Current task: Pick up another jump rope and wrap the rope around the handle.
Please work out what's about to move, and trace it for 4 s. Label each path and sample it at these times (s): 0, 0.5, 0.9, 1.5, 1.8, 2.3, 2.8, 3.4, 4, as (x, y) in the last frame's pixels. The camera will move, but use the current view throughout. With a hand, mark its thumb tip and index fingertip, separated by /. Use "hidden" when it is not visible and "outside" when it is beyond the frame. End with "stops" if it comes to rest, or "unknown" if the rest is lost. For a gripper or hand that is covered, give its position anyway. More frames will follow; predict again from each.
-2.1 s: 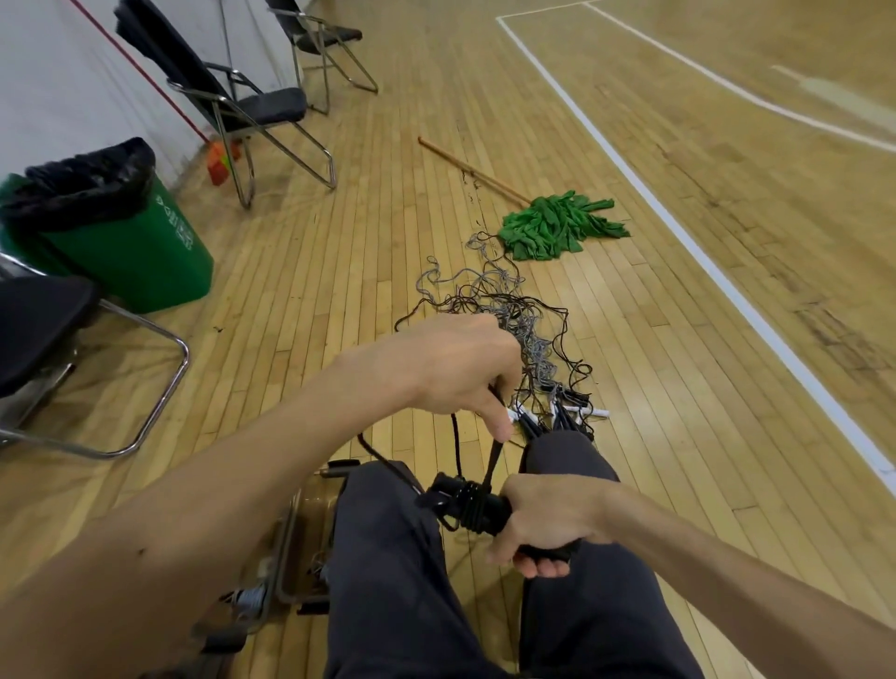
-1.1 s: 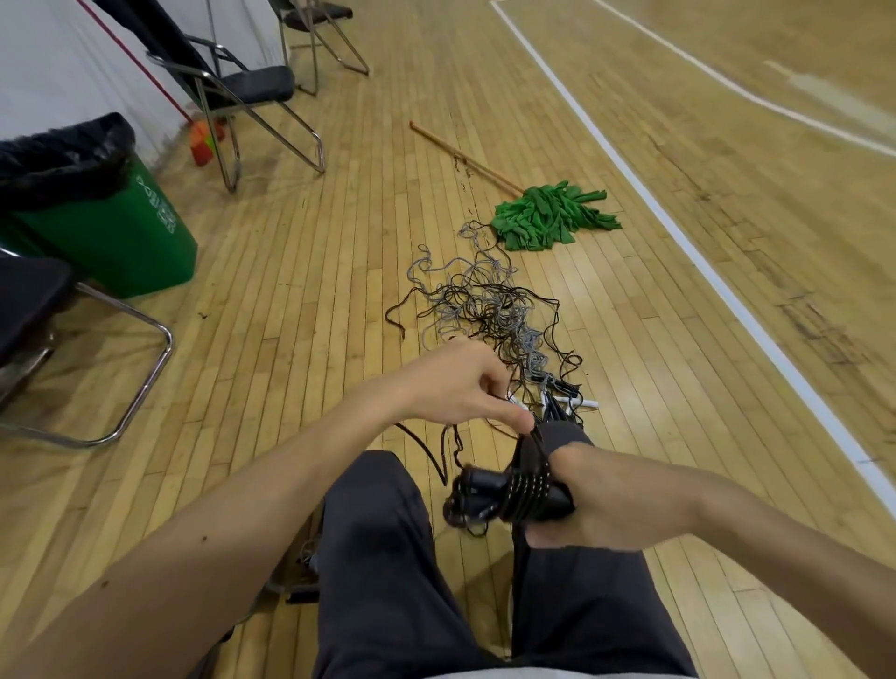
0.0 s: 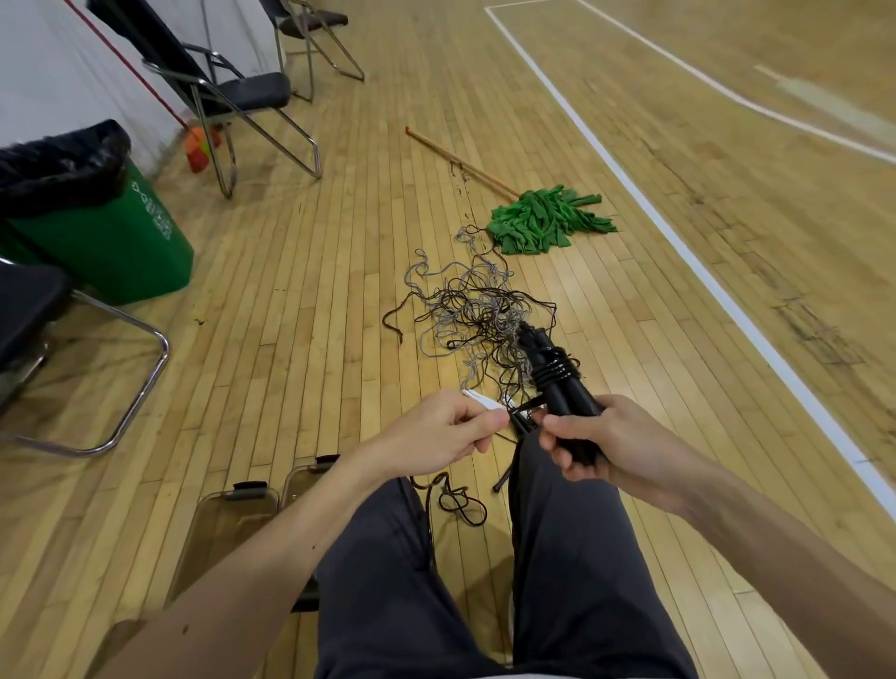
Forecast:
black jump rope: (559, 384) (591, 382) (551, 422) (486, 530) (463, 561) (468, 538) (505, 425) (541, 404) (553, 369)
left hand: (508, 409)/(478, 450) (503, 443)/(469, 472) (531, 422)/(502, 419) (493, 429)/(461, 385) (488, 439)/(459, 407) (478, 451)/(456, 446) (477, 433)/(448, 471) (512, 464)/(482, 486) (510, 463)/(505, 472)
right hand: (537, 428)/(532, 426) (574, 414)/(581, 411) (547, 464)/(555, 458) (514, 566)/(527, 570) (472, 601)/(504, 608) (462, 594)/(512, 591) (501, 494)/(499, 481) (525, 449)/(531, 438) (549, 399)/(560, 392)

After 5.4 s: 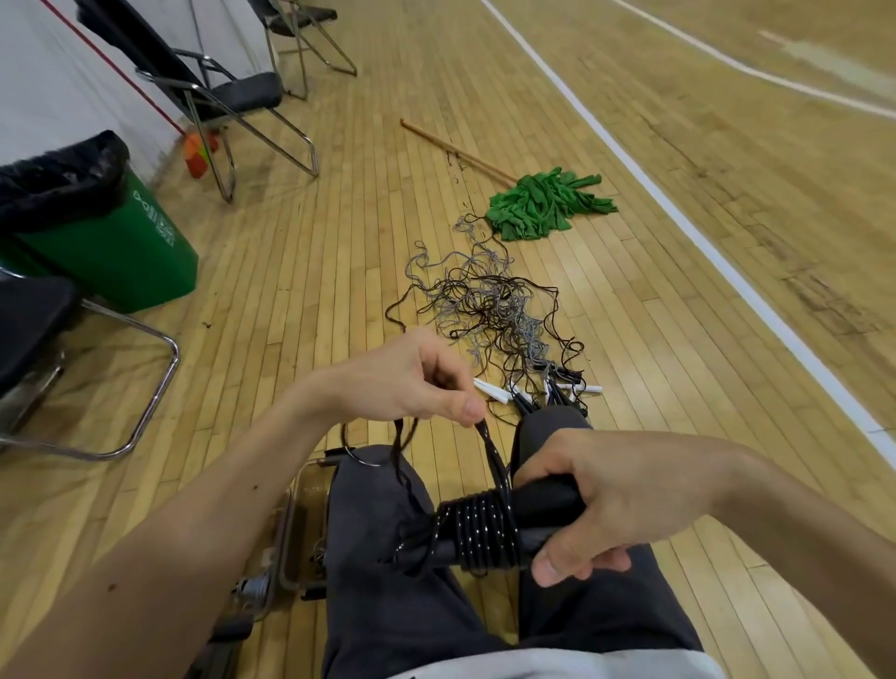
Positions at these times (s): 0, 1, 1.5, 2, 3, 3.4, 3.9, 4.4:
black jump rope: (489, 529) (486, 428) (530, 353) (542, 373) (491, 445) (478, 487) (504, 543) (510, 405)
left hand: (503, 408)/(486, 421) (518, 387)/(489, 428) (521, 409)/(508, 458) (512, 429)/(499, 459) (515, 416)/(484, 389) (518, 416)/(478, 406) (507, 441)/(480, 433) (478, 412)/(479, 417)
right hand: (525, 571)/(546, 547) (508, 479)/(520, 465) (535, 409)/(546, 395) (545, 409)/(561, 399) (511, 480)/(524, 479) (514, 527)/(533, 512) (555, 572)/(564, 551) (524, 469)/(514, 449)

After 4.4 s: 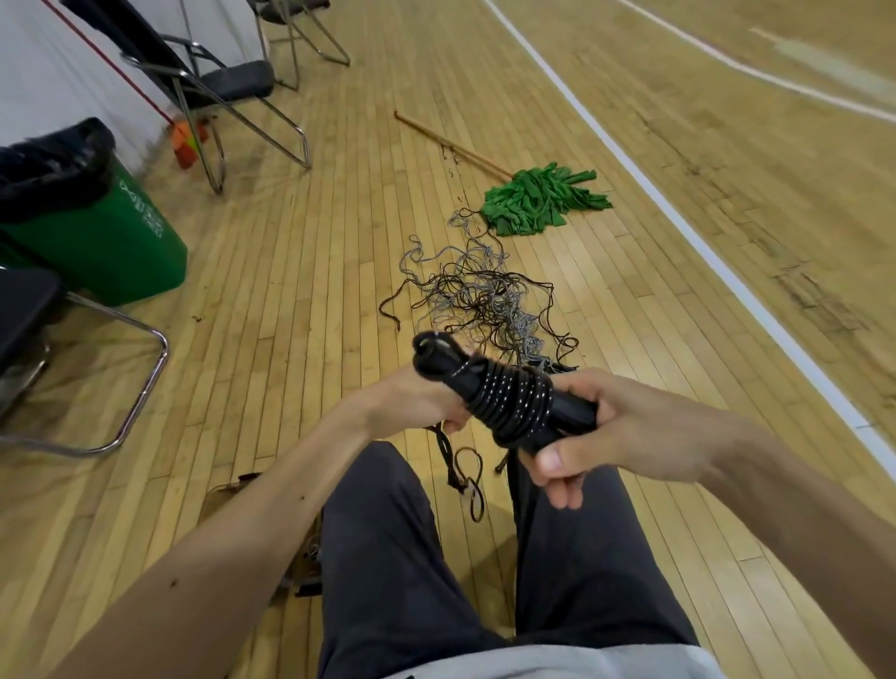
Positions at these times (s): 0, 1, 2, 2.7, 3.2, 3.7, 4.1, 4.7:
black jump rope: (512, 402) (549, 355) (600, 368) (577, 392) (514, 533) (482, 590) (514, 575) (532, 586)
left hand: (479, 408)/(481, 414) (502, 443)/(527, 455) (428, 379)/(435, 419) (412, 374)/(391, 369) (463, 273)/(429, 264) (466, 296)/(452, 310) (463, 441)/(472, 445) (563, 481)/(548, 498)
right hand: (528, 467)/(518, 446) (541, 391)/(560, 404) (604, 391)/(622, 391) (577, 417)/(595, 415) (542, 550)/(551, 546) (532, 648)/(550, 616) (540, 587)/(519, 553) (564, 646)/(571, 619)

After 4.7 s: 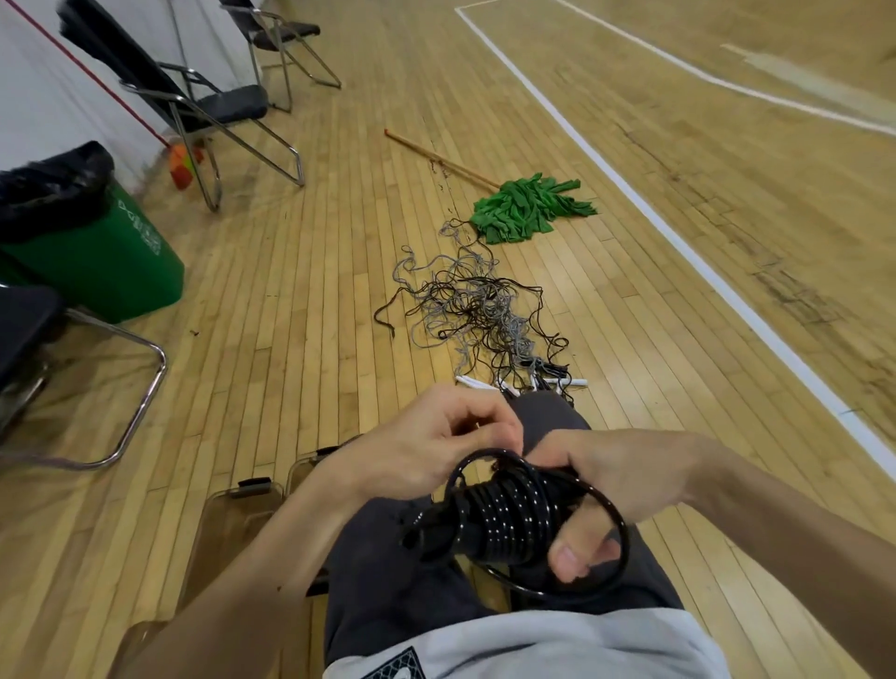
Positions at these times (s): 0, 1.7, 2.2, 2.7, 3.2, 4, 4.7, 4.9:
black jump rope: (510, 515) hidden (397, 465) (485, 355) (511, 323) (485, 444) (488, 444) (491, 415)

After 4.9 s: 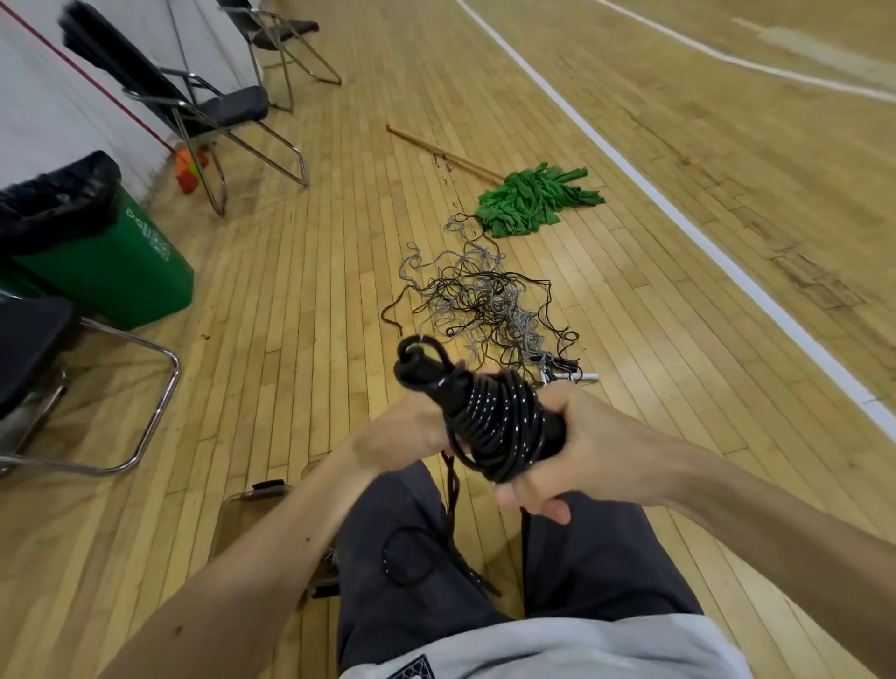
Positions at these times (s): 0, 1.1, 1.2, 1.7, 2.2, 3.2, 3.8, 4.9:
black jump rope: (497, 423) (551, 367) (542, 392) (514, 516) (517, 526) (554, 372) (521, 480) (262, 420)
left hand: (468, 436)/(446, 446) (500, 410)/(464, 407) (506, 408)/(464, 400) (509, 427)/(442, 377) (502, 416)/(442, 400) (519, 421)/(502, 428) (515, 473)/(500, 443) (219, 414)/(263, 394)
right hand: (495, 497)/(527, 493) (555, 407)/(571, 411) (550, 437)/(564, 437) (560, 554)/(562, 546) (558, 577)/(569, 572) (552, 420)/(563, 418) (533, 523)/(542, 517) (270, 475)/(286, 458)

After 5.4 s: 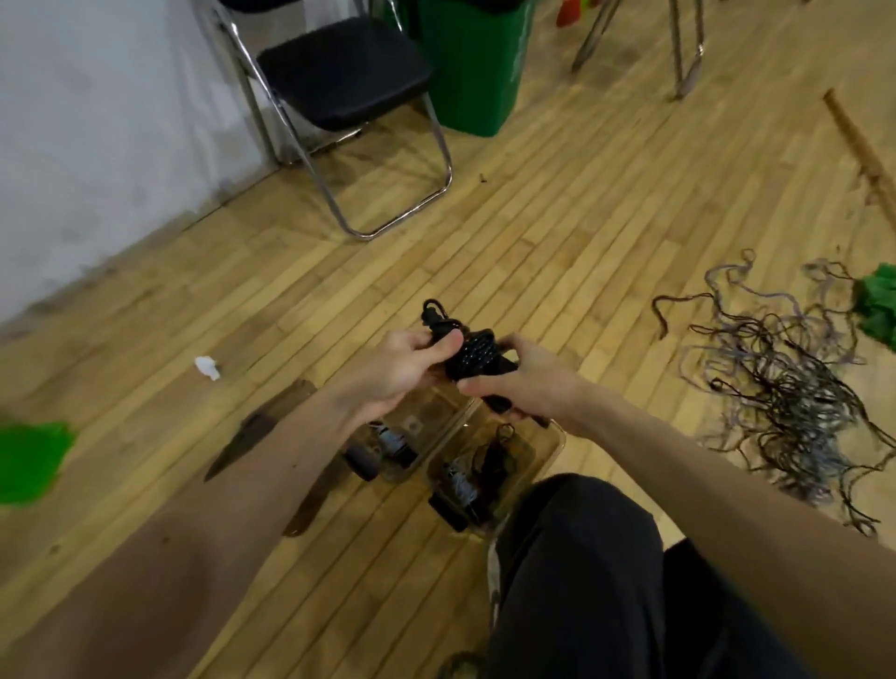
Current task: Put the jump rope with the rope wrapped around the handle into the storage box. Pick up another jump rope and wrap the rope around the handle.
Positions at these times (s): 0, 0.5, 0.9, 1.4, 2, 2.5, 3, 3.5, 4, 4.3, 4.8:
black jump rope: (473, 356) (413, 391) (403, 422) (425, 419) (425, 419) hidden hidden hidden hidden hidden hidden
gray jump rope with white handles: (718, 481) (718, 481) (718, 481) (718, 481) (718, 481) (714, 475) (699, 457) (842, 345) hidden hidden outside
left hand: (458, 338)/(464, 349) (409, 387)/(402, 383) (405, 420)/(403, 421) (415, 390)/(404, 391) (730, 475)/(720, 473) (725, 468)/(717, 479) (708, 457)/(703, 467) (863, 329)/(855, 344) unknown
right hand: (455, 377)/(482, 348) (421, 401)/(417, 376) (416, 423)/(409, 423) (444, 391)/(435, 392) (781, 516)/(773, 512) (734, 503)/(727, 487) (704, 466)/(707, 472) (861, 356)/(845, 379) unknown

